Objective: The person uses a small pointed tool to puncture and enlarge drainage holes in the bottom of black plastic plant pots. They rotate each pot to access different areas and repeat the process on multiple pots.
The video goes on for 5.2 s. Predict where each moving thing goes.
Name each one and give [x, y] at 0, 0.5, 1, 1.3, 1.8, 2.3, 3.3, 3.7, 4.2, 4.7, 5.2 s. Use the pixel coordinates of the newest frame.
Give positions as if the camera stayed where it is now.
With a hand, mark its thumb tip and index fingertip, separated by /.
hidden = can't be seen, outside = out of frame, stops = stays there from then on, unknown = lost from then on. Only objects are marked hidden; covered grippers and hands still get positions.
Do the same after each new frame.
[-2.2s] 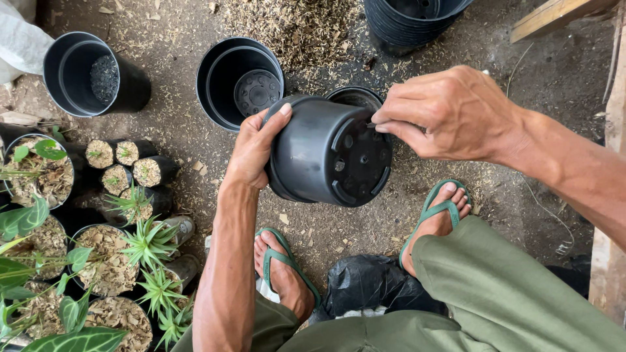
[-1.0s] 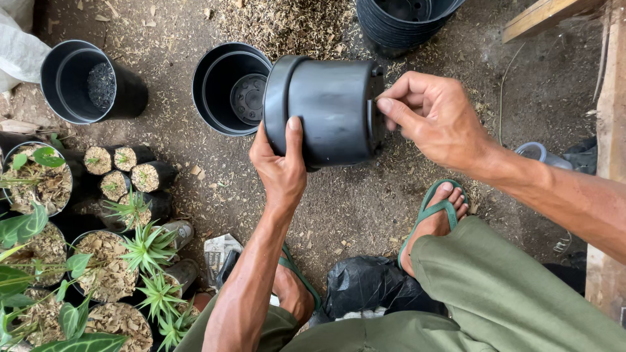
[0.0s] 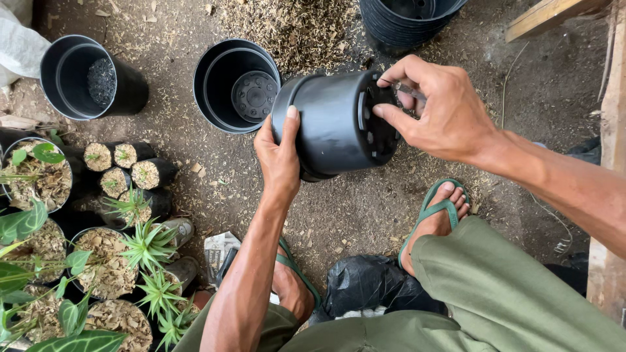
black plastic pot with drainage holes: [335, 124] [335, 133] [280, 119] [293, 124] [313, 124] [331, 125] [322, 135] [326, 136] [331, 134] [332, 134] [338, 130]
small pointed metal tool: [409, 91] [401, 94] [403, 95] [385, 76] [425, 103] [418, 127] [459, 107] [422, 132] [429, 127] [423, 126] [428, 120]
left hand: [292, 113]/[296, 105] [295, 114]/[299, 106] [216, 99]/[235, 90] [224, 95]/[250, 92] [253, 85]/[272, 95] [261, 89]/[281, 95] [264, 96]/[276, 95] [264, 98]/[278, 98] [268, 102]/[282, 102] [267, 105]/[281, 102] [274, 103]/[291, 103]
right hand: [380, 113]/[387, 88] [377, 97]/[380, 95] [381, 110]/[379, 109] [387, 80]/[391, 99] [409, 111]/[408, 95] [417, 133]/[417, 122] [404, 134]/[407, 129] [398, 137]/[397, 126] [399, 130]/[398, 120] [393, 127]/[400, 119] [396, 124]/[397, 114]

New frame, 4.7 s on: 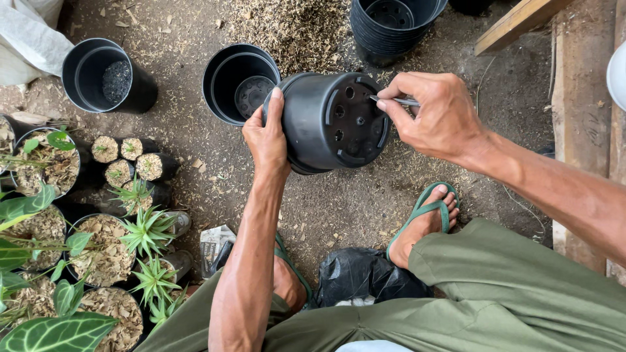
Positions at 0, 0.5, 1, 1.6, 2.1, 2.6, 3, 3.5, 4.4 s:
black plastic pot with drainage holes: [330, 122] [335, 120] [331, 114] [321, 107] [319, 118] [318, 118] [318, 119] [319, 120] [325, 128]
small pointed metal tool: [405, 102] [409, 98] [407, 99] [399, 119] [392, 97] [418, 86] [422, 85] [421, 87] [413, 103]
left hand: [275, 92]/[287, 95] [281, 94]/[295, 98] [283, 104]/[291, 102] [292, 109]/[292, 107] [271, 99]/[281, 103] [267, 96]/[278, 99] [269, 96]/[279, 99] [271, 95]/[281, 99] [278, 99]/[287, 102]
right hand: [380, 103]/[386, 97] [383, 101]/[384, 94] [383, 100]/[384, 102] [378, 92]/[378, 104] [376, 99]/[378, 92] [385, 99]/[385, 93] [385, 101]/[381, 94] [394, 100]/[384, 95] [389, 118]/[389, 112]

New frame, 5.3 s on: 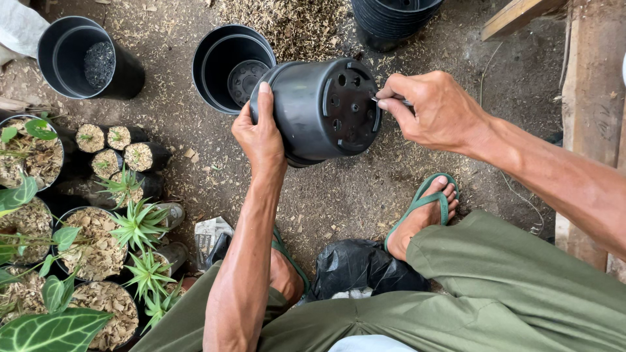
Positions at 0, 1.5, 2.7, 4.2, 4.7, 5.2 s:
black plastic pot with drainage holes: [318, 111] [322, 119] [323, 128] [309, 148] [320, 135] [317, 135]
small pointed metal tool: [401, 102] [393, 109] [398, 103] [383, 100] [384, 81] [381, 69]
left hand: [264, 87]/[276, 87] [298, 115]/[302, 113] [292, 100]/[301, 112] [298, 102]/[305, 126] [303, 92]/[314, 116] [297, 93]/[310, 115]
right hand: [383, 105]/[387, 100] [376, 108]/[378, 114] [376, 100]/[369, 98] [364, 111]/[366, 108] [366, 88]/[367, 79] [367, 71]/[362, 66]

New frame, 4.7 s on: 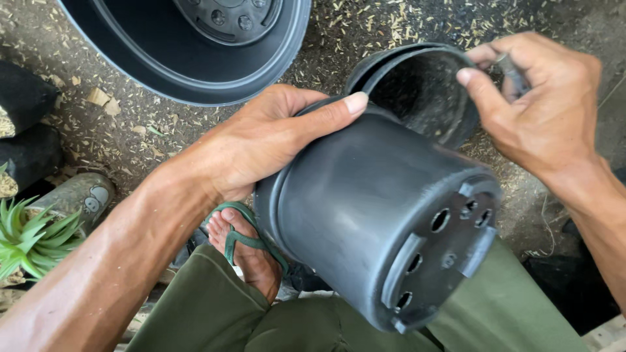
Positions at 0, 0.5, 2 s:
black plastic pot with drainage holes: [377, 213] [367, 199] [375, 146]
small pointed metal tool: [513, 75] [555, 86] [603, 198]
left hand: [357, 104]/[360, 140] [340, 96]/[349, 129] [314, 95]/[324, 93]
right hand: [465, 76]/[474, 54] [515, 74]/[500, 49] [537, 198]/[521, 185]

